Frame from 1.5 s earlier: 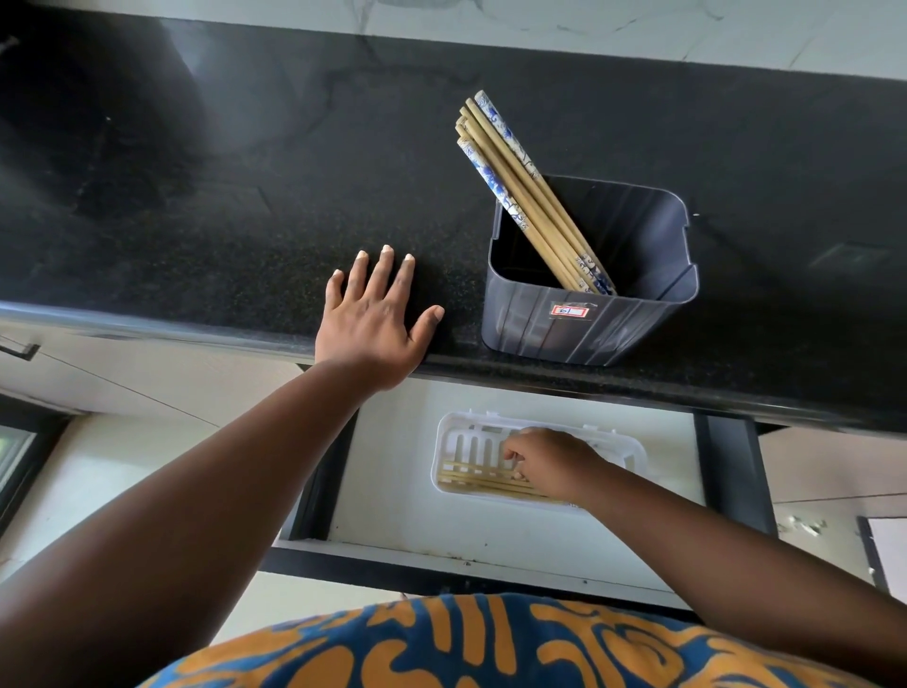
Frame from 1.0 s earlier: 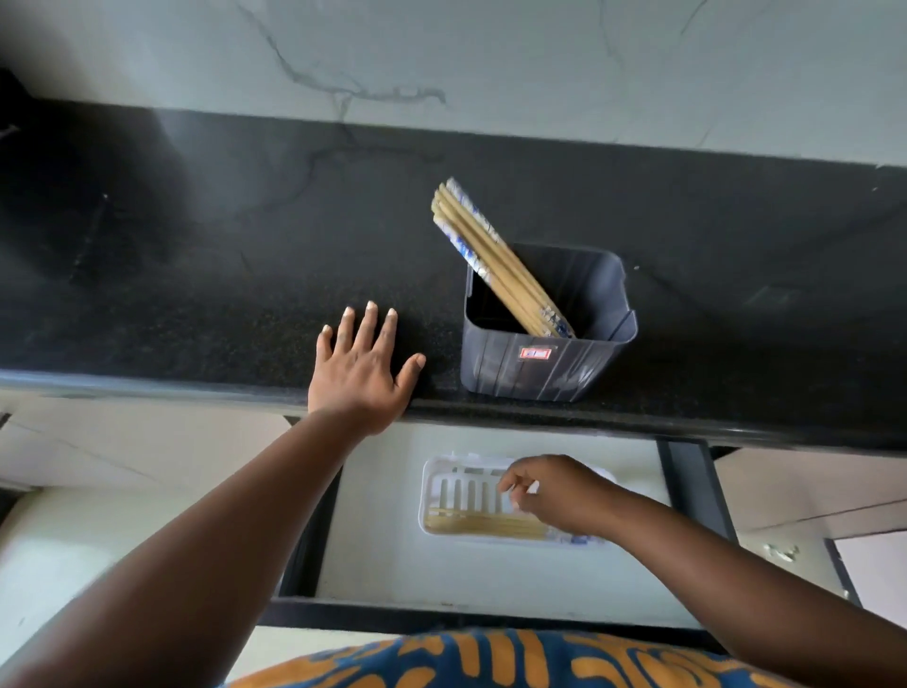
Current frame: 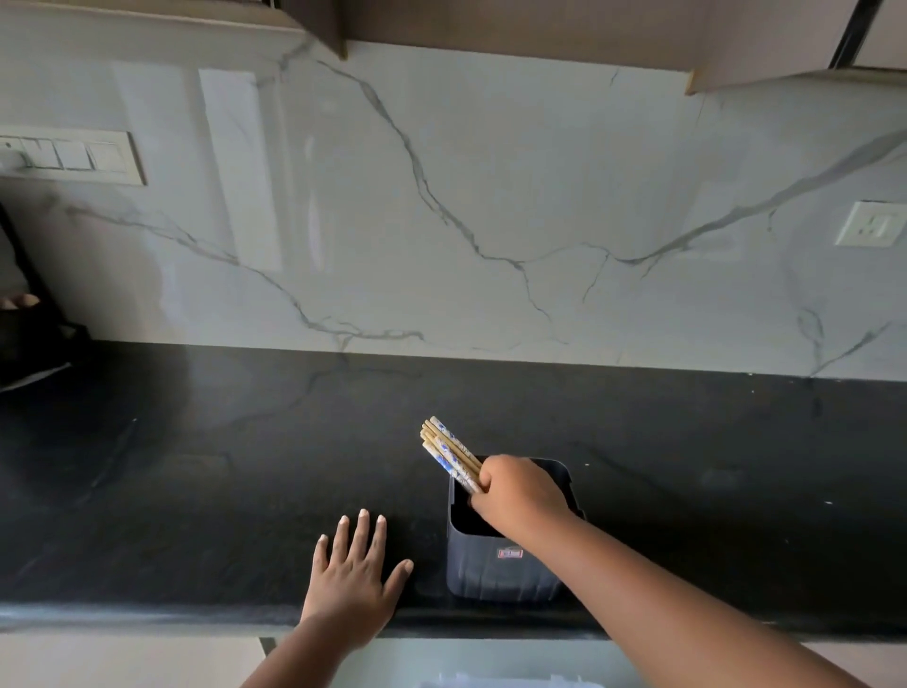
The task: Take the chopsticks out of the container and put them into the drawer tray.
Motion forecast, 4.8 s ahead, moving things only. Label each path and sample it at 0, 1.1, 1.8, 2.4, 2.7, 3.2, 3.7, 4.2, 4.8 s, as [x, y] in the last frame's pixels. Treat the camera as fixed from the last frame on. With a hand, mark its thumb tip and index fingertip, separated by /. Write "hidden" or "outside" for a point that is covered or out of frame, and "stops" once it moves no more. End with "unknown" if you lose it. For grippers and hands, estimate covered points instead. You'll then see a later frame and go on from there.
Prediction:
pair of wooden chopsticks with blue-white ends: [479, 474] [530, 381] [544, 339] [529, 376] [518, 378] [513, 401] [494, 410] [505, 447] [516, 682]
left hand: [403, 556]/[374, 511] [548, 384]/[554, 367] [541, 344]/[551, 344] [531, 379]/[549, 381] [521, 375]/[533, 381] [521, 405]/[529, 417] [503, 427]/[505, 432] [509, 476]/[510, 477] [396, 535]/[354, 508]
right hand: [478, 490]/[485, 490] [525, 340]/[525, 342] [570, 341]/[534, 332] [542, 381]/[517, 368] [557, 344]/[554, 318] [508, 367]/[510, 364] [488, 377]/[488, 375] [498, 424]/[500, 420] outside

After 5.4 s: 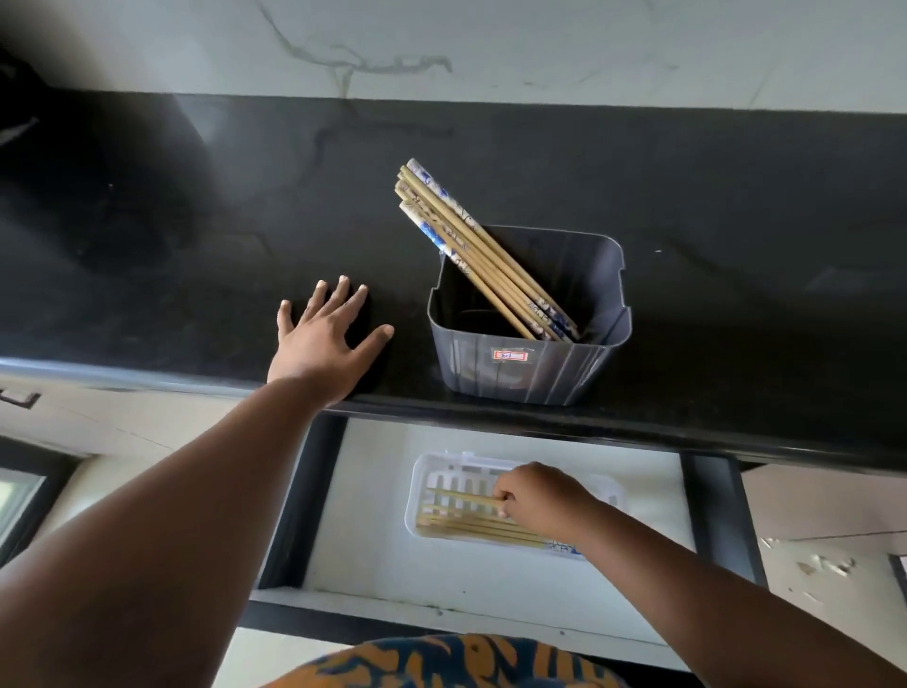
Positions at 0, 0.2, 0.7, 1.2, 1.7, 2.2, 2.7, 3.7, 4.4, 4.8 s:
pair of wooden chopsticks with blue-white ends: hidden hidden hidden hidden [479, 250] [498, 233] [719, 140] [874, 48] [762, 224] [671, 244]
left hand: [386, 325]/[360, 283] [386, 325]/[361, 283] [386, 323]/[361, 281] [386, 324]/[361, 282] [386, 325]/[362, 282] [386, 325]/[361, 281] [404, 156]/[403, 126] [760, 120]/[781, 132] [702, 242]/[789, 227] [657, 225]/[695, 231]
right hand: [506, 506]/[503, 510] [501, 505]/[488, 499] [514, 510]/[502, 509] [455, 491]/[444, 480] [463, 272]/[484, 255] [492, 231]/[510, 253] [737, 99]/[726, 109] outside/[879, 6] [759, 263]/[701, 224] [849, 160]/outside

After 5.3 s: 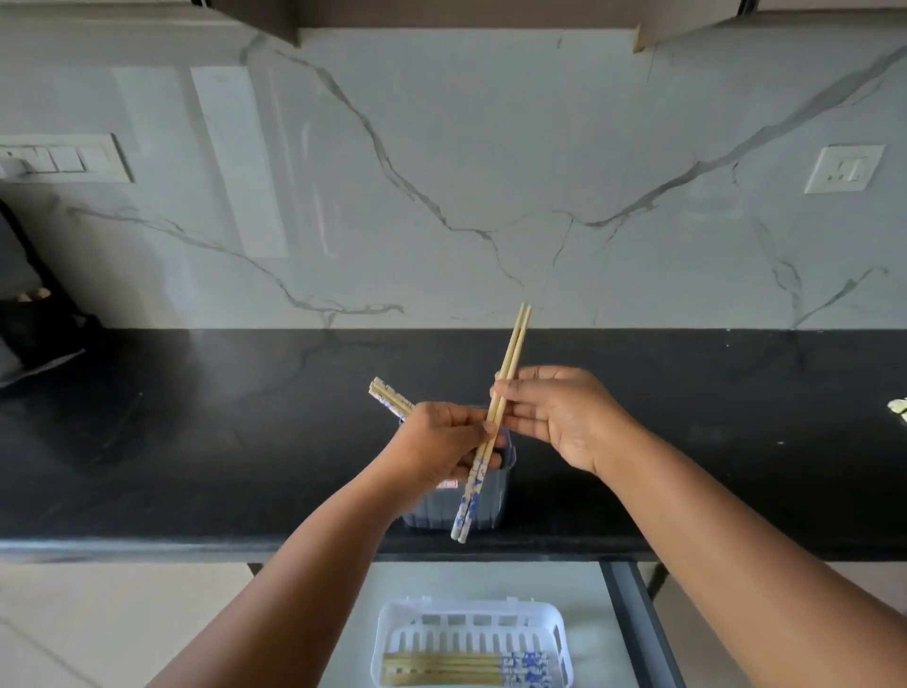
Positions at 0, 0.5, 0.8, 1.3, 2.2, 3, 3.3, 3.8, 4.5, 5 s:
pair of wooden chopsticks with blue-white ends: [493, 421] [462, 600] [449, 623] [453, 641] [444, 593] [444, 593] [444, 593] hidden hidden hidden
pair of wooden chopsticks with blue-white ends: hidden hidden hidden hidden hidden [423, 424] [428, 421] [484, 337] [503, 334] [492, 358]
left hand: [492, 424]/[506, 431] [347, 459]/[316, 427] [347, 481]/[325, 448] [348, 480]/[325, 446] [347, 481]/[325, 446] [347, 478]/[325, 444] [347, 477]/[325, 443] [320, 439]/[319, 435] [482, 342]/[485, 345] [497, 332]/[515, 340]
right hand: [495, 391]/[495, 383] [457, 602]/[457, 611] [456, 624]/[451, 634] [463, 643]/[451, 653] [426, 623]/[416, 608] [415, 419]/[423, 417] [412, 421]/[420, 415] [489, 298]/[488, 292] [534, 280]/[534, 263] [505, 379]/[482, 372]

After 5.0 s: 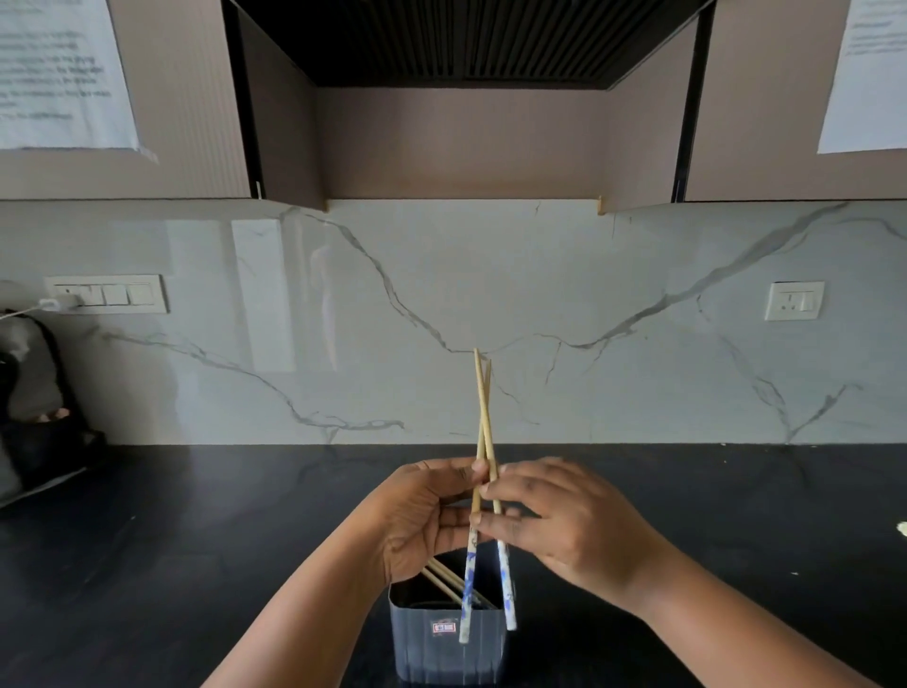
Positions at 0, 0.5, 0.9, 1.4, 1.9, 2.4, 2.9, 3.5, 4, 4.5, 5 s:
pair of wooden chopsticks with blue-white ends: [486, 495] [499, 538] [511, 549] [517, 551] [521, 554] [500, 616] outside outside outside outside outside
left hand: [490, 470]/[507, 476] [513, 507]/[523, 513] [524, 519]/[532, 524] [526, 519]/[536, 529] [534, 533]/[535, 544] [382, 520]/[382, 533] [330, 631]/[294, 593] stops
right hand: [498, 516]/[476, 509] [500, 547]/[481, 541] [512, 564]/[495, 559] [523, 574]/[504, 559] [532, 497]/[531, 494] [492, 614]/[483, 602] outside outside outside outside [424, 559]/[422, 557]

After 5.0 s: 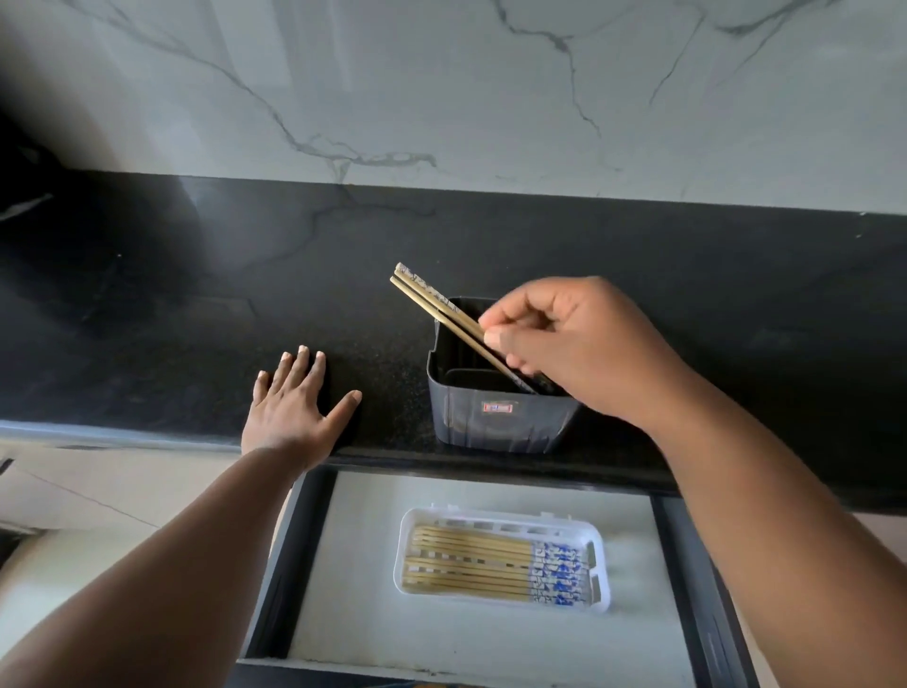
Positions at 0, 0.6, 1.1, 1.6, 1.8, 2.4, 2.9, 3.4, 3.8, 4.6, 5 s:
pair of wooden chopsticks with blue-white ends: [465, 335] [477, 331] [575, 202] [539, 325] [485, 532] [484, 559] [491, 573] [491, 574] [491, 574] hidden hidden
single wooden chopstick with blue-white end: hidden hidden [468, 335] [468, 335] [468, 335] [468, 335] [468, 335] [468, 335] [468, 335] [480, 264] [543, 237]
right hand: [484, 336]/[480, 333] [463, 322]/[476, 323] [559, 182]/[574, 199] [521, 348]/[517, 323] [489, 527]/[492, 538] [500, 559]/[485, 556] [510, 571]/[499, 576] [494, 553]/[480, 550] [511, 318]/[507, 317] [469, 289]/[470, 294] [516, 263]/[486, 253]

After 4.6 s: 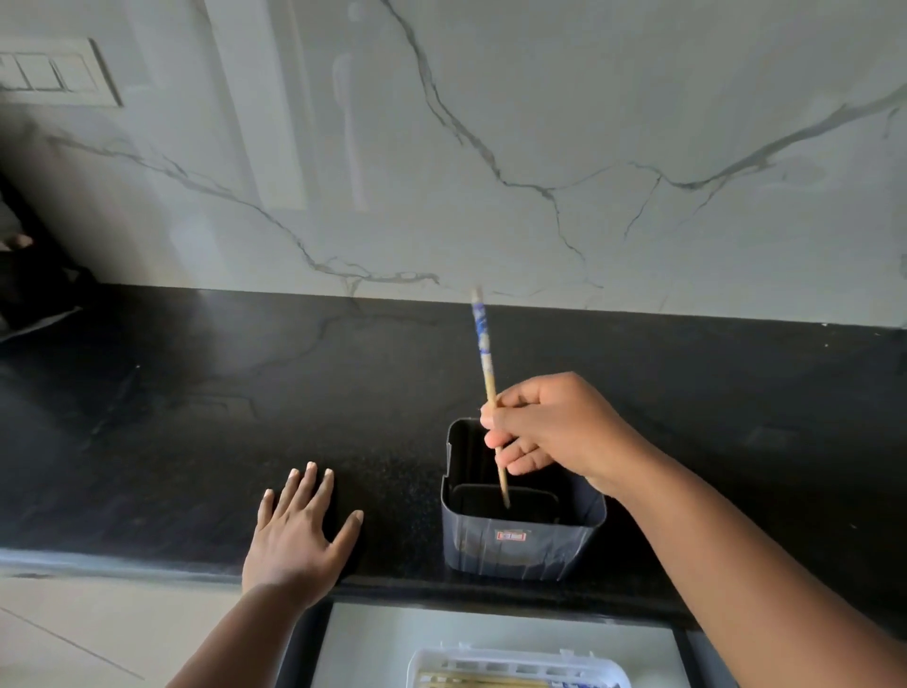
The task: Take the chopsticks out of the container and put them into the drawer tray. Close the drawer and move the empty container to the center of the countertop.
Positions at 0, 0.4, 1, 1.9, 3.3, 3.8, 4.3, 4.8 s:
single wooden chopstick with blue-white end: [492, 397] [549, 378] [557, 425] [481, 615] outside hidden hidden hidden
kitchen drawer with black handle: [499, 655] [499, 655] [499, 655] [499, 655] [499, 655] [499, 655] outside outside
left hand: [355, 508]/[324, 462] [358, 504]/[327, 458] [357, 504]/[324, 457] [357, 511]/[325, 468] [354, 508]/[324, 464] [356, 509]/[325, 466] outside outside
right hand: [482, 419]/[483, 424] [525, 398]/[499, 391] [534, 400]/[527, 412] [486, 641]/[466, 610] outside outside outside outside

